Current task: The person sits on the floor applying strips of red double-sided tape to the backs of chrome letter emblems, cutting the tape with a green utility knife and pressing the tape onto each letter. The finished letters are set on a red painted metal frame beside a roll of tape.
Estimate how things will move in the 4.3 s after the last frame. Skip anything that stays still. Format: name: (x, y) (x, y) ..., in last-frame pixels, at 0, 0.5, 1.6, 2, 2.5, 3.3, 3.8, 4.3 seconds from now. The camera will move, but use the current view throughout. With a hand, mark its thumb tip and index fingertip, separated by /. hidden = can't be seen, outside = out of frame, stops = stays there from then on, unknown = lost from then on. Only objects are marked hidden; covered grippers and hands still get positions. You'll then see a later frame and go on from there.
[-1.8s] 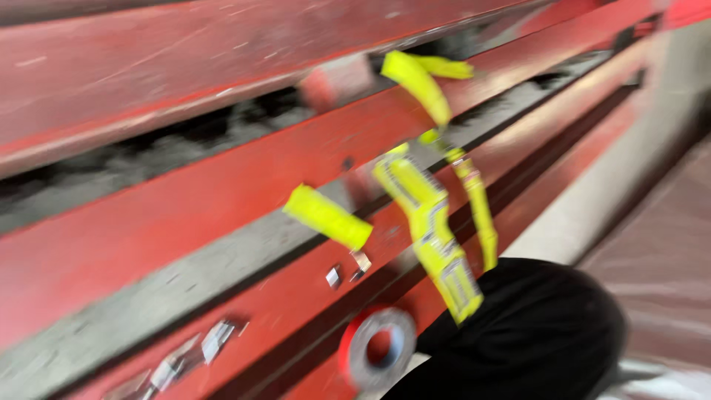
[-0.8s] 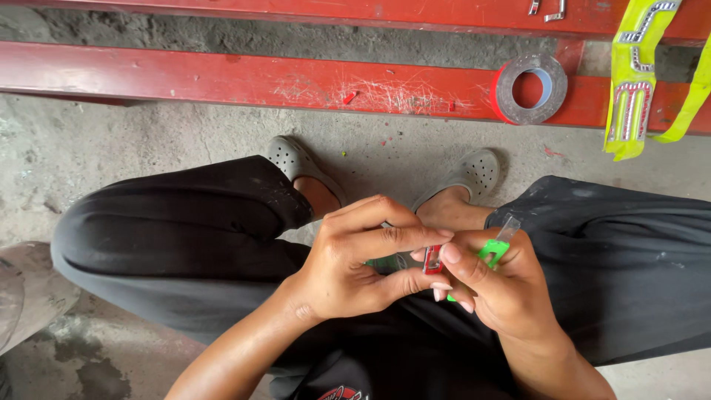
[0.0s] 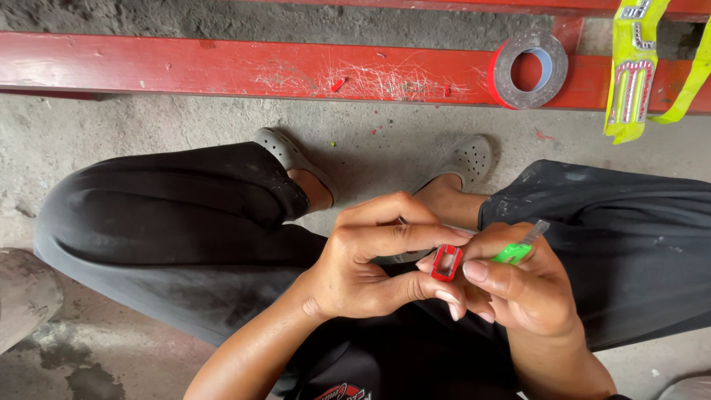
green utility knife: (512, 254) (524, 260) (526, 242) (532, 247) (526, 244) (503, 235) (457, 222) (517, 213)
chrome letter O emblem: (447, 263) (458, 264) (453, 238) (451, 244) (445, 240) (450, 216) hidden hidden
left hand: (447, 291)/(452, 241) (463, 294)/(471, 239) (449, 258)/(438, 221) (445, 264)/(433, 227) (443, 256)/(430, 224) (456, 226)/(457, 199) (390, 143)/(402, 113) outside
right hand: (483, 274)/(439, 269) (491, 273)/(462, 268) (497, 240)/(460, 240) (493, 241)/(457, 239) (483, 237)/(452, 236) (461, 221)/(440, 240) (429, 218)/(402, 206) (479, 206)/(455, 186)

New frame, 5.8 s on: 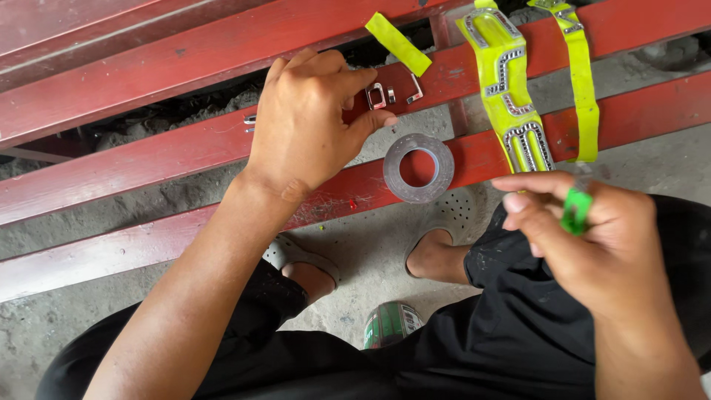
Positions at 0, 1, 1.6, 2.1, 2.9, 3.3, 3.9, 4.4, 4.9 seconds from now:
green utility knife: (575, 210) (662, 91) (650, 34) (648, 89) (673, 85) (672, 86) (683, 86) (697, 84) (669, 96)
chrome letter N emblem: (569, 21) (569, 21) (569, 21) (569, 21) (587, 59) (597, 44) (614, 15) outside (525, 19)
long narrow yellow tape strip: (578, 50) (578, 50) (578, 50) (601, 65) (602, 80) (606, 69) (612, 47) (626, 45) (609, 42)
left hand: (390, 124)/(374, 82) (256, 204)/(250, 201) (360, 200)/(339, 205) (527, 159)/(511, 154) (575, 80)/(564, 54) (581, 70)/(566, 57) (619, 2)/outside outside (498, 5)/(495, 7)
right hand: (512, 202)/(503, 183) (613, 101)/(609, 79) (573, 66)/(620, 44) (583, 108)/(602, 94) (575, 90)/(597, 80) (582, 83)/(598, 85) (581, 78)/(606, 66) (589, 70)/(626, 30) (622, 57)/(608, 70)

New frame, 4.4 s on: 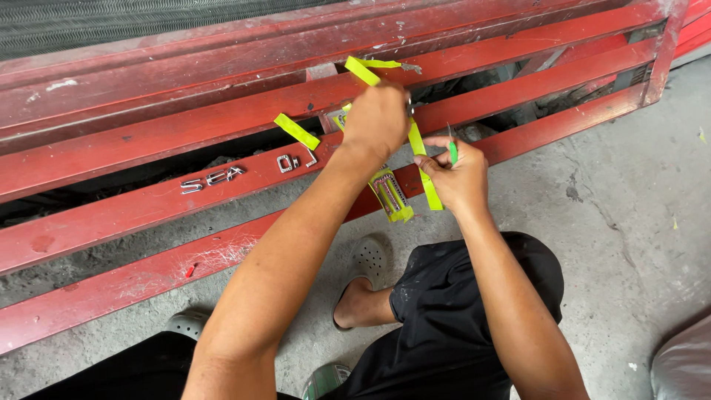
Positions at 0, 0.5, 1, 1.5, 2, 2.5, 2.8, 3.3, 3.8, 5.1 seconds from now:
green utility knife: (453, 151) (448, 158) (462, 154) (489, 168) (346, 271) (311, 285) (286, 310) (259, 329) (261, 326) (289, 305)
chrome letter N emblem: (409, 107) (350, 121) (259, 228) (216, 285) (269, 306) (229, 323) (189, 330) (188, 339) (185, 347) (191, 325)
left hand: (409, 91)/(404, 88) (338, 114)/(338, 115) (250, 225)/(251, 223) (226, 291)/(227, 277) (270, 335)/(265, 301) (258, 344)/(248, 296) (239, 356)/(234, 298) (242, 364)/(233, 311) (240, 370)/(231, 317) (240, 328)/(210, 309)
right hand: (405, 147)/(416, 127) (419, 140)/(418, 147) (419, 152)/(428, 151) (442, 167)/(436, 166) (315, 284)/(306, 283) (294, 291)/(276, 297) (272, 320)/(263, 255) (247, 341)/(233, 280) (255, 336)/(233, 289) (257, 320)/(247, 285)

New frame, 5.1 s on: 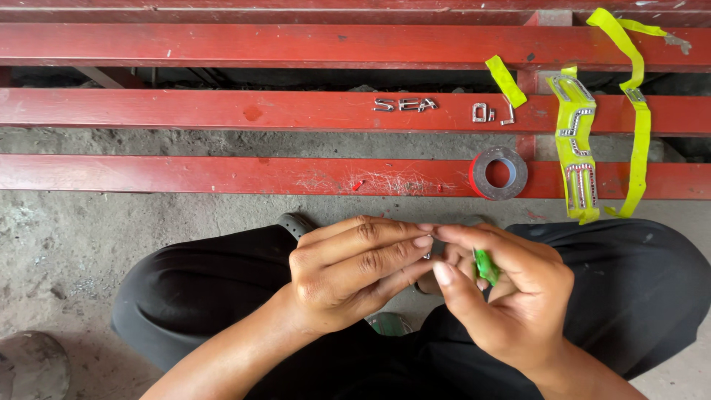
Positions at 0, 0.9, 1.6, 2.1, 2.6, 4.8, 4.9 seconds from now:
green utility knife: (484, 264) (488, 280) (489, 262) (484, 266) (503, 256) hidden hidden
left hand: (431, 266)/(423, 237) (417, 277)/(438, 241) (416, 273)/(435, 234) (419, 270)/(430, 239) (428, 275)/(430, 236) (463, 217)/(461, 211) (438, 227)/(439, 222)
right hand: (442, 264)/(443, 227) (446, 255)/(455, 244) (445, 250)/(448, 241) stops

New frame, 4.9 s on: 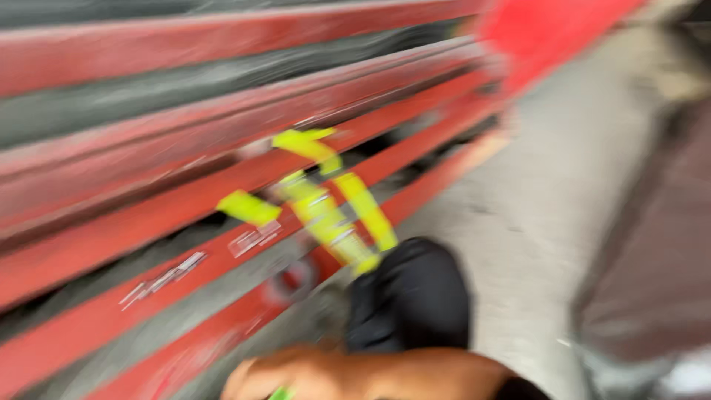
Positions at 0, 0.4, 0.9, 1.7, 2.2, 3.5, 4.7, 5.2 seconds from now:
green utility knife: hidden (301, 359) (303, 368) outside outside (312, 382) outside outside
left hand: (261, 362)/(263, 353) outside outside outside outside outside outside outside

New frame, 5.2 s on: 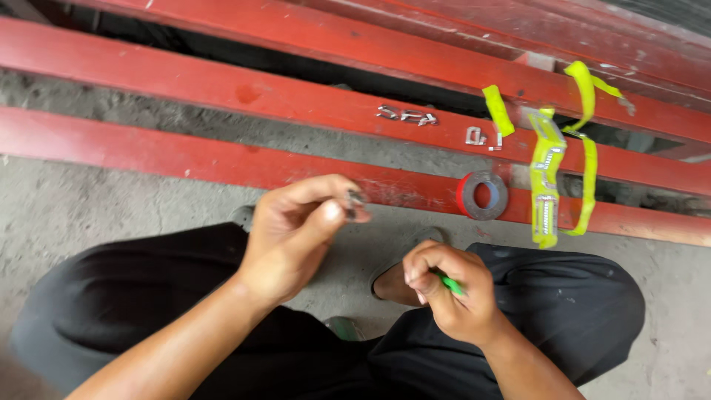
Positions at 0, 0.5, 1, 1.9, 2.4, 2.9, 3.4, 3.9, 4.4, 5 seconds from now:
green utility knife: (450, 283) (464, 279) (535, 252) (527, 272) (505, 289) (517, 286) (511, 292) (518, 288) (527, 287) (468, 288)
chrome letter N emblem: (353, 204) (391, 215) (417, 196) hidden hidden (405, 195) stops
roll of red double-sided tape: (482, 196) (482, 196) (482, 196) (480, 234) (459, 248) (465, 264) (452, 252) (448, 265) (432, 227) (423, 248)
left hand: (347, 216)/(358, 198) (376, 227)/(380, 212) (403, 198)/(411, 194) (438, 233)/(459, 196) (445, 260)/(451, 209) (438, 243)/(423, 260) (431, 264)/(441, 296) (441, 271)/(454, 229) (438, 234)/(432, 204) (419, 245)/(419, 218)
right hand: (413, 269)/(416, 275) (441, 278)/(433, 265) (494, 234)/(508, 212) (489, 263)/(486, 240) (461, 284)/(465, 261) (478, 314)/(460, 256) (467, 293)/(467, 256) (481, 282)/(493, 268) (478, 252)/(485, 240) (423, 277)/(430, 253)

